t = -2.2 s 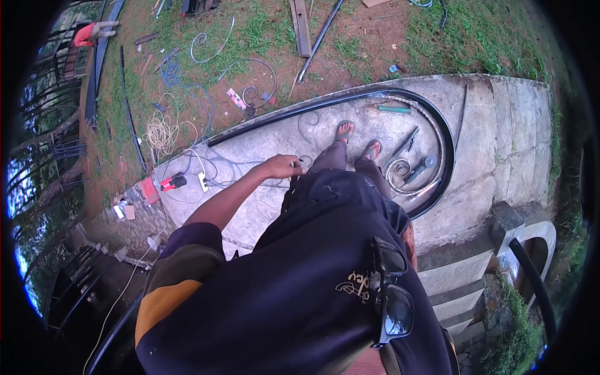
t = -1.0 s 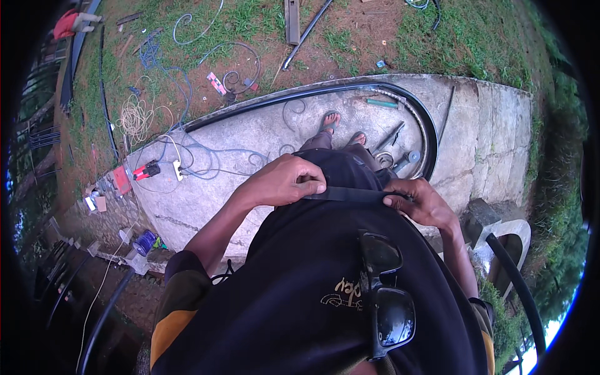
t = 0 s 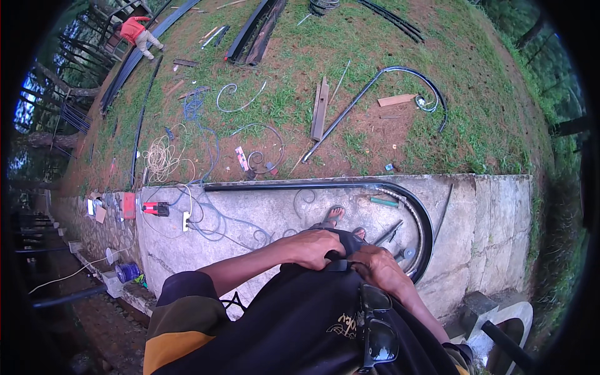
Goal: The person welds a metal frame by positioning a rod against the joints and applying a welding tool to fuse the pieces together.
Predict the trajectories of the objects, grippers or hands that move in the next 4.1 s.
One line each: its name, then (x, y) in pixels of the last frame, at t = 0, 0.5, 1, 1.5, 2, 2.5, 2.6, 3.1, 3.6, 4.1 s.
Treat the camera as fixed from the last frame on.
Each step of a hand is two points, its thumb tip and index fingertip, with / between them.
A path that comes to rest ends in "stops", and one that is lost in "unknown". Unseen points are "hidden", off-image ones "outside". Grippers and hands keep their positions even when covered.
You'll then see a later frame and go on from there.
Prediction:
left hand: (325, 260)/(343, 254) (338, 265)/(339, 259) (344, 264)/(337, 261) (337, 274)/(339, 259) (334, 272)/(335, 256) (324, 250)/(330, 231) (322, 250)/(328, 232) (322, 219)/(314, 208) (332, 240)/(326, 233) (342, 244)/(337, 241)
right hand: (358, 269)/(354, 263) (358, 272)/(357, 261) (352, 268)/(350, 256) (352, 273)/(351, 258) (344, 272)/(346, 255) (335, 244)/(332, 238) (333, 244)/(327, 238) (373, 229)/(373, 228) (370, 263)/(376, 266) (383, 267)/(388, 264)

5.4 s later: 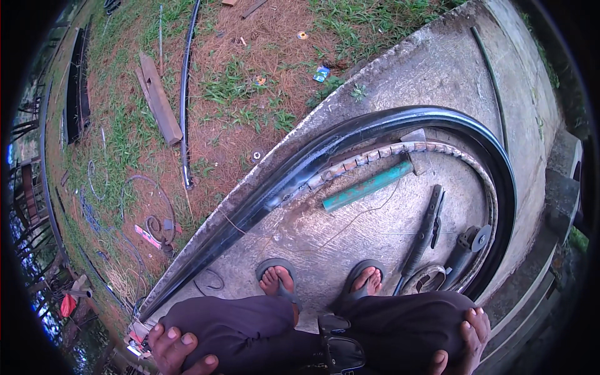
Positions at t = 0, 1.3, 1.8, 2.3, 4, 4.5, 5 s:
left hand: outside/(208, 358) outside outside outside outside outside outside
right hand: (442, 351)/(469, 320) (426, 257)/(444, 250) (423, 240)/(443, 230) (444, 227)/(449, 214) unknown

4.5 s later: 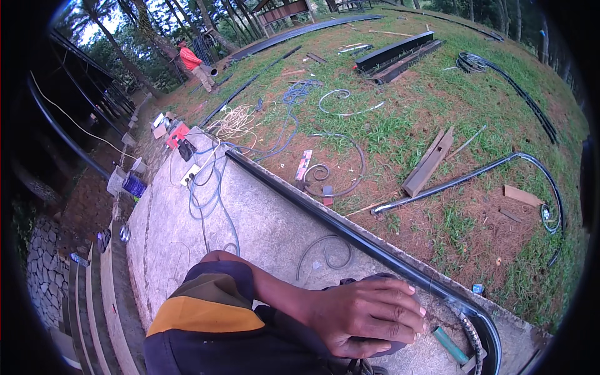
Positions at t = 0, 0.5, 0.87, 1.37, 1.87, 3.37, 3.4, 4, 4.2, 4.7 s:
left hand: (389, 343)/(415, 333) (389, 341)/(415, 331) (390, 339)/(417, 328) (389, 340)/(416, 329) (390, 340)/(415, 330) (448, 289)/(460, 258) (461, 264)/(469, 238) (459, 313)/(467, 311) (462, 314)/(468, 311) outside

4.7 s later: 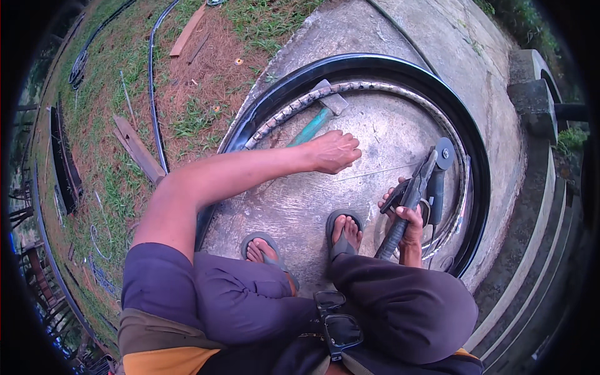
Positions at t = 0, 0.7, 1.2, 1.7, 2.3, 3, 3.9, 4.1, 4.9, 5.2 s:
black welding electrode holder: (410, 199) (409, 207) (351, 181) (352, 190) (342, 195) (390, 193) (371, 201) (372, 200) (358, 200) (352, 200)
thin grey welding rod: (373, 172) (379, 125) (228, 152) (259, 150) (247, 156) (410, 93) (302, 145) (294, 162) (262, 163) (257, 165)
left hand: (350, 166)/(351, 155) (357, 124)/(363, 117) (226, 154)/(211, 155) (249, 151)/(222, 151) (245, 158)/(214, 155) (253, 177)/(249, 149) (316, 168)/(339, 144) (313, 174)/(319, 160) (300, 174)/(286, 169) (300, 180)/(287, 175)
right hand: (402, 210)/(402, 181) (392, 229)/(402, 195) (348, 207)/(350, 176) (353, 213)/(359, 179) (352, 213)/(355, 183) (385, 199)/(384, 176) (369, 223)/(373, 197) (371, 220)/(377, 192) unknown

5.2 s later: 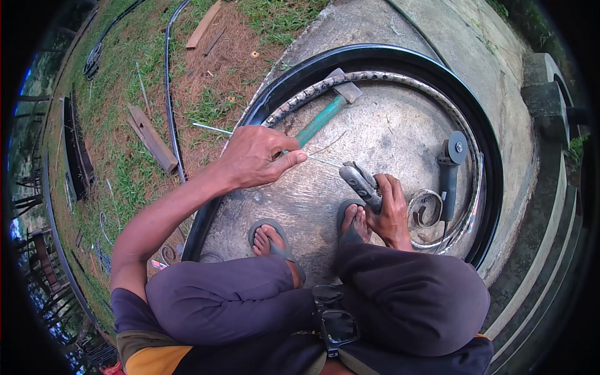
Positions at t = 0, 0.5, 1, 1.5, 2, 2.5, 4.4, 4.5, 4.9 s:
black welding electrode holder: (363, 187) (387, 185) (399, 191) (395, 188) (387, 187) (389, 184) (370, 190) stops
thin grey welding rod: (268, 145) (367, 70) (417, 93) (405, 88) (398, 94) (404, 94) (382, 98) stops
thin bent rusty wire: (277, 174) (277, 174) (280, 183) (265, 190) (247, 197) (229, 205) (243, 199) stops
left hand: (310, 158)/(297, 154) (287, 131)/(294, 98) (280, 194)/(282, 179) (225, 157)/(227, 146) (196, 148)/(196, 137) (251, 198)/(254, 179) unknown
right hand: (372, 205)/(378, 176) (377, 202)/(381, 181) (391, 198)/(394, 191) (389, 193)/(389, 188) (387, 190)/(387, 184) (390, 191)/(401, 179) unknown

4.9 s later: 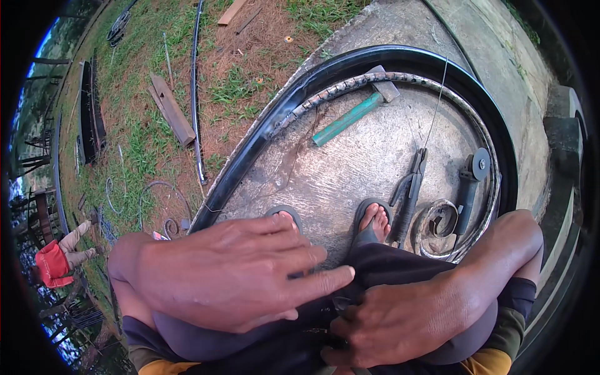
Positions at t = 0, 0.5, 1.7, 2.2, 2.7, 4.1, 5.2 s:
black welding electrode holder: (410, 192) (410, 192) (410, 192) (410, 192) (410, 192) (397, 189) (435, 246)
thin grey welding rod: (438, 103) (438, 103) (438, 103) (438, 103) (438, 103) (269, 116) (378, 163)
left hand: (290, 304)/(343, 265) (321, 236)/(340, 128) (216, 230)/(162, 149) (100, 348)/(45, 267) unknown
right hand: (364, 354)/(346, 344) (446, 145)/(432, 143) (450, 185)/(448, 143) (521, 330)/(516, 322) (485, 235)/(502, 193) (386, 208)/(404, 187) (430, 254)/(449, 227)

